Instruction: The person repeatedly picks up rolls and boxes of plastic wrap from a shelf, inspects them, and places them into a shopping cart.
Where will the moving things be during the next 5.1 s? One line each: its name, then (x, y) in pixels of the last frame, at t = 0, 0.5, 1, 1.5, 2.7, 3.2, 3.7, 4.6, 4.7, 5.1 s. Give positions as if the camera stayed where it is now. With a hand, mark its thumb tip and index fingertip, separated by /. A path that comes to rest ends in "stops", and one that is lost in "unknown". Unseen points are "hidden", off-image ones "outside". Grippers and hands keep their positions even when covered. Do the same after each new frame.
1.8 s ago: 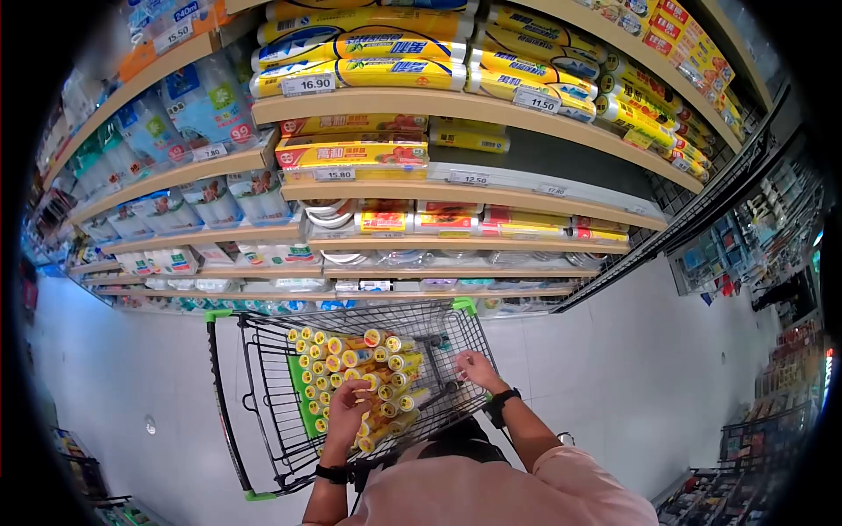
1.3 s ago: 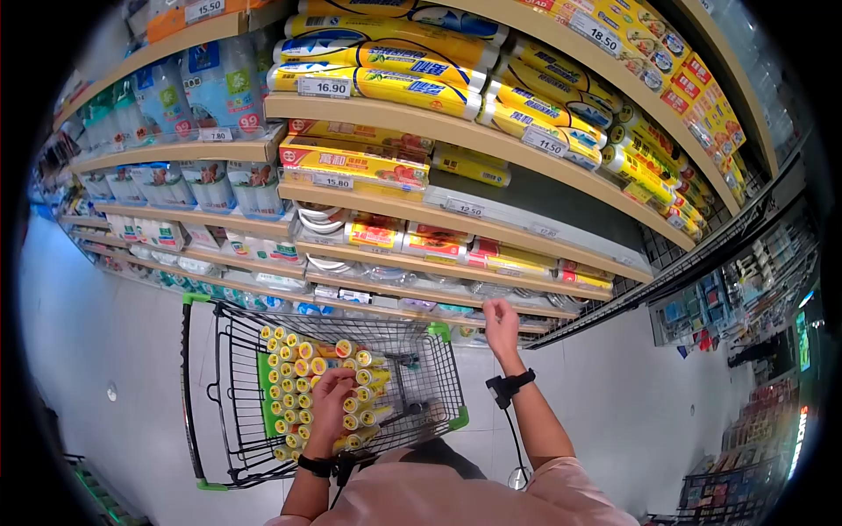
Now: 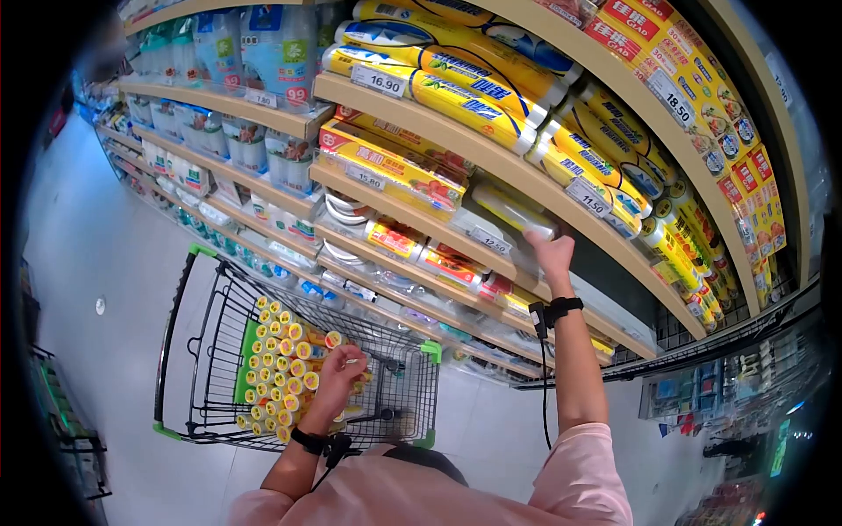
yellow plastic wrap roll: (513, 213) (479, 287) (362, 370) (370, 379) (333, 377) (343, 380) (343, 388) (381, 399) (378, 404) (364, 411)
left hand: (363, 362)/(359, 354) (329, 363)/(334, 351) (294, 357)/(301, 332) (288, 362)/(311, 368) (311, 391)/(312, 357) (295, 366)/(301, 342) (332, 407)/(318, 370) (331, 406)/(328, 374) (324, 401)/(321, 378) (311, 395)/(303, 388)
right hand: (527, 230)/(547, 220) (531, 315)/(516, 313) (413, 393)/(417, 368) (377, 397)/(389, 370) (356, 417)/(379, 381) (384, 420)/(410, 387) (366, 415)/(387, 375) (385, 424)/(407, 384) (380, 436)/(406, 388) (361, 445)/(392, 395)

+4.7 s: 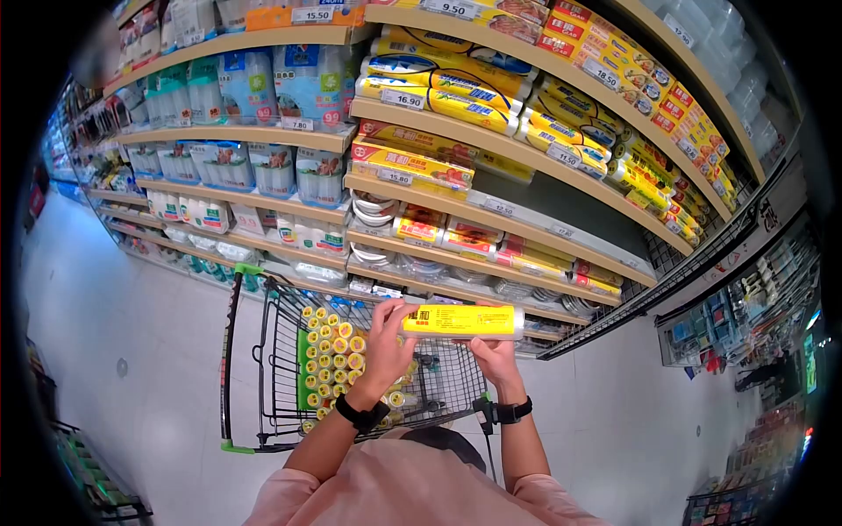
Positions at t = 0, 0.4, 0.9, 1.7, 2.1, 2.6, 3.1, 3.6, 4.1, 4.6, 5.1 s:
yellow plastic wrap roll: (462, 321) (454, 327) (474, 322) (471, 324) (450, 360) (414, 392) (413, 383) (418, 384) (418, 384) hidden hidden
left hand: (416, 337)/(415, 309) (406, 330)/(407, 314) (444, 340)/(436, 310) (472, 356)/(469, 355) (403, 377)/(397, 375) (380, 387)/(374, 386) (369, 391)/(365, 390) (385, 374)/(384, 373) (444, 371)/(443, 373) (506, 394)/(505, 382) (487, 346)/(483, 344)
right hand: (472, 341)/(479, 305) (458, 356)/(471, 309) (462, 345)/(474, 303) (479, 343)/(476, 339) (450, 355)/(446, 362) (428, 372)/(425, 378) (405, 382)/(409, 381) (435, 376)/(439, 371) (499, 372)/(497, 367) (563, 354)/(560, 350) (578, 296)/(577, 291)

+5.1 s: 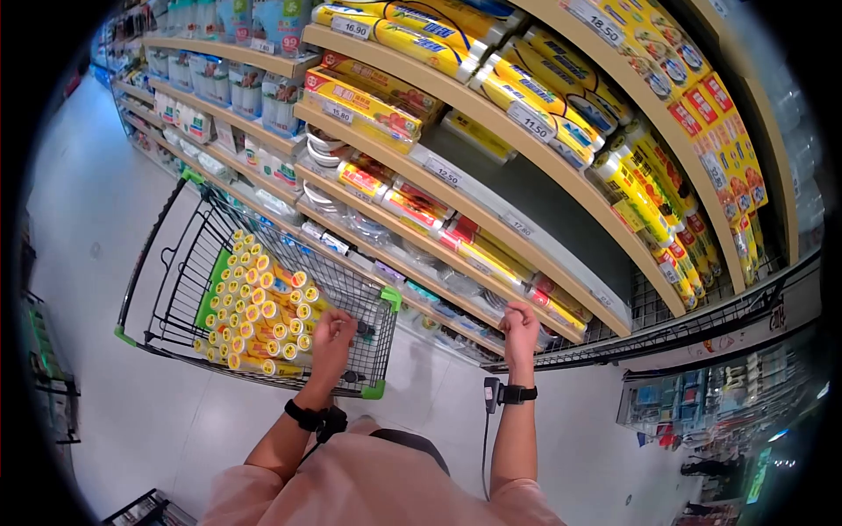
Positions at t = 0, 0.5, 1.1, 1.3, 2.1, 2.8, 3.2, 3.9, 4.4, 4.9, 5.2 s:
yellow plastic wrap roll: (478, 137) (478, 137) (478, 137) (478, 137) (466, 145) (487, 179) (473, 244) (446, 372) (407, 377) (338, 345) (317, 316)
left hand: (353, 324)/(348, 319) (366, 275)/(359, 267) (373, 256)/(366, 247) (369, 253)/(363, 244) (359, 253)/(354, 244) (342, 267)/(336, 264) (378, 260)/(379, 239) (402, 381)/(404, 343) (341, 353)/(349, 336) (276, 347)/(280, 316) (263, 320)/(273, 279)
right hand: (507, 310)/(510, 304) (511, 200)/(511, 193) (506, 155)/(499, 153) (504, 153)/(495, 153) (493, 159)/(492, 169) (528, 193)/(513, 204) (518, 277)/(509, 263) (511, 388)/(499, 367) (476, 404)/(482, 375) (397, 364)/(411, 341) (362, 347)/(391, 321)

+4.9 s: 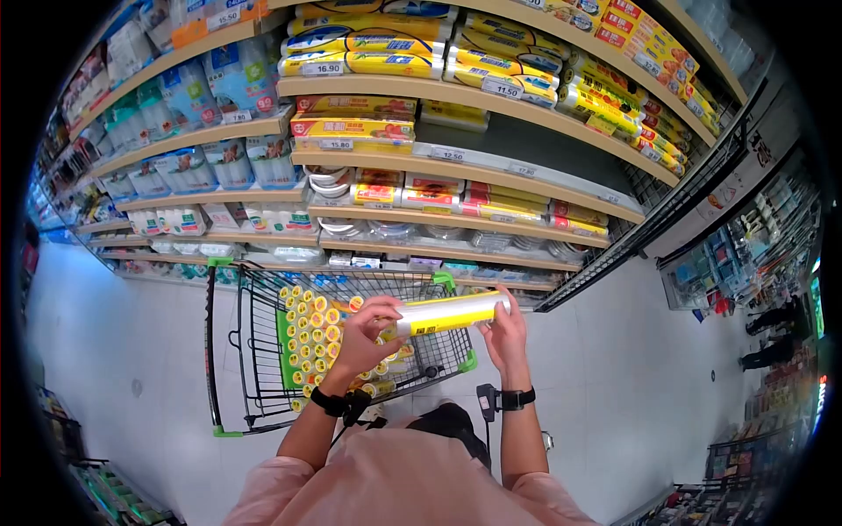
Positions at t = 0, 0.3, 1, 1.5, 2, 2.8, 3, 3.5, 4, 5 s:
yellow plastic wrap roll: (450, 314) (423, 299) (413, 284) (399, 275) (394, 279) (382, 269) (378, 272) (376, 284) (403, 308) (476, 351)
left hand: (403, 342)/(399, 312) (380, 327)/(375, 289) (391, 308)/(383, 267) (379, 295)/(360, 253) (388, 301)/(367, 250) (346, 295)/(326, 257) (347, 299)/(329, 259) (379, 318)/(360, 283) (397, 350)/(388, 327) (473, 358)/(451, 346)
right hand: (500, 305)/(499, 286) (473, 303)/(481, 275) (455, 267)/(439, 258) (448, 271)/(426, 271) (436, 281)/(423, 269) (431, 282)/(440, 242) (421, 283)/(433, 234) (369, 311)/(383, 252) (400, 320)/(407, 295) (493, 356)/(485, 343)

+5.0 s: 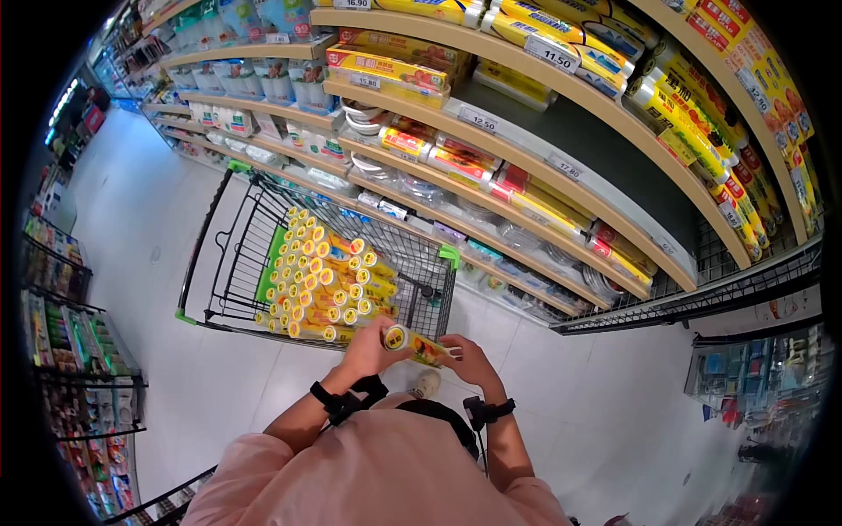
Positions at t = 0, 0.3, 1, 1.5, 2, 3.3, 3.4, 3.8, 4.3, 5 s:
yellow plastic wrap roll: (417, 346) (384, 303) (386, 261) (393, 256) stops
yellow plastic wrap roll: (512, 87) (512, 87) (512, 87) (512, 87) (512, 87) (507, 96) (509, 101) (522, 105) (516, 126) (469, 222)
left hand: (408, 351)/(392, 328) (379, 310)/(359, 291) (394, 256)/(381, 244) (391, 256)/(384, 244) (405, 247)/(404, 234) (378, 240)/(378, 233) (379, 239)/(379, 233) (378, 237)/(379, 232) (384, 226)/(388, 223) (415, 195)/(423, 188)
right hand: (438, 359)/(439, 342) (448, 349)/(450, 335) (454, 337)/(459, 333) (460, 315)/(464, 313) (542, 150)/(547, 145) (536, 107)/(542, 113) (542, 112)/(548, 116) (562, 110)/(555, 122) (566, 152)/(554, 156) (526, 248)/(537, 225)

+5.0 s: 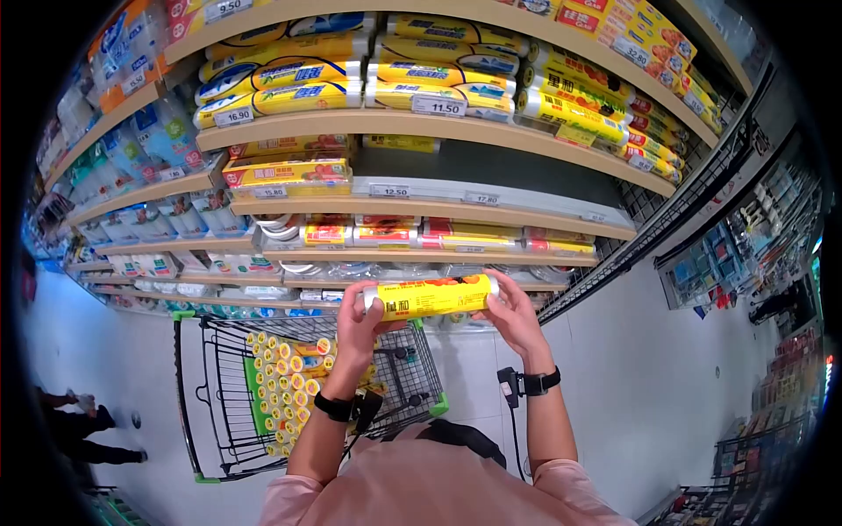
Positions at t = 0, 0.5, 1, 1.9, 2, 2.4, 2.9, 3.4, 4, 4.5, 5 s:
yellow plastic wrap roll: (430, 297) (496, 330) (523, 360) (505, 345) (504, 348) (511, 357) (511, 371) (481, 371) (393, 391) (357, 401) (362, 418)
left hand: (374, 296)/(376, 284) (443, 325)/(444, 316) (540, 391)/(529, 353) (457, 356)/(450, 337) (464, 362)/(451, 337) (455, 356)/(463, 348) (467, 367)/(488, 381) (460, 391)/(441, 364) (383, 396)/(364, 381) (356, 408)/(335, 401) (364, 423)/(350, 415)
right hand: (488, 296)/(486, 270) (546, 324)/(536, 310) (549, 336)/(531, 328) (564, 357)/(563, 323) (559, 355)/(555, 324) (561, 384)/(562, 338) (541, 397)/(540, 357) (480, 394)/(480, 357) (406, 399)/(407, 383) (427, 388)/(428, 381) (449, 394)/(451, 389)

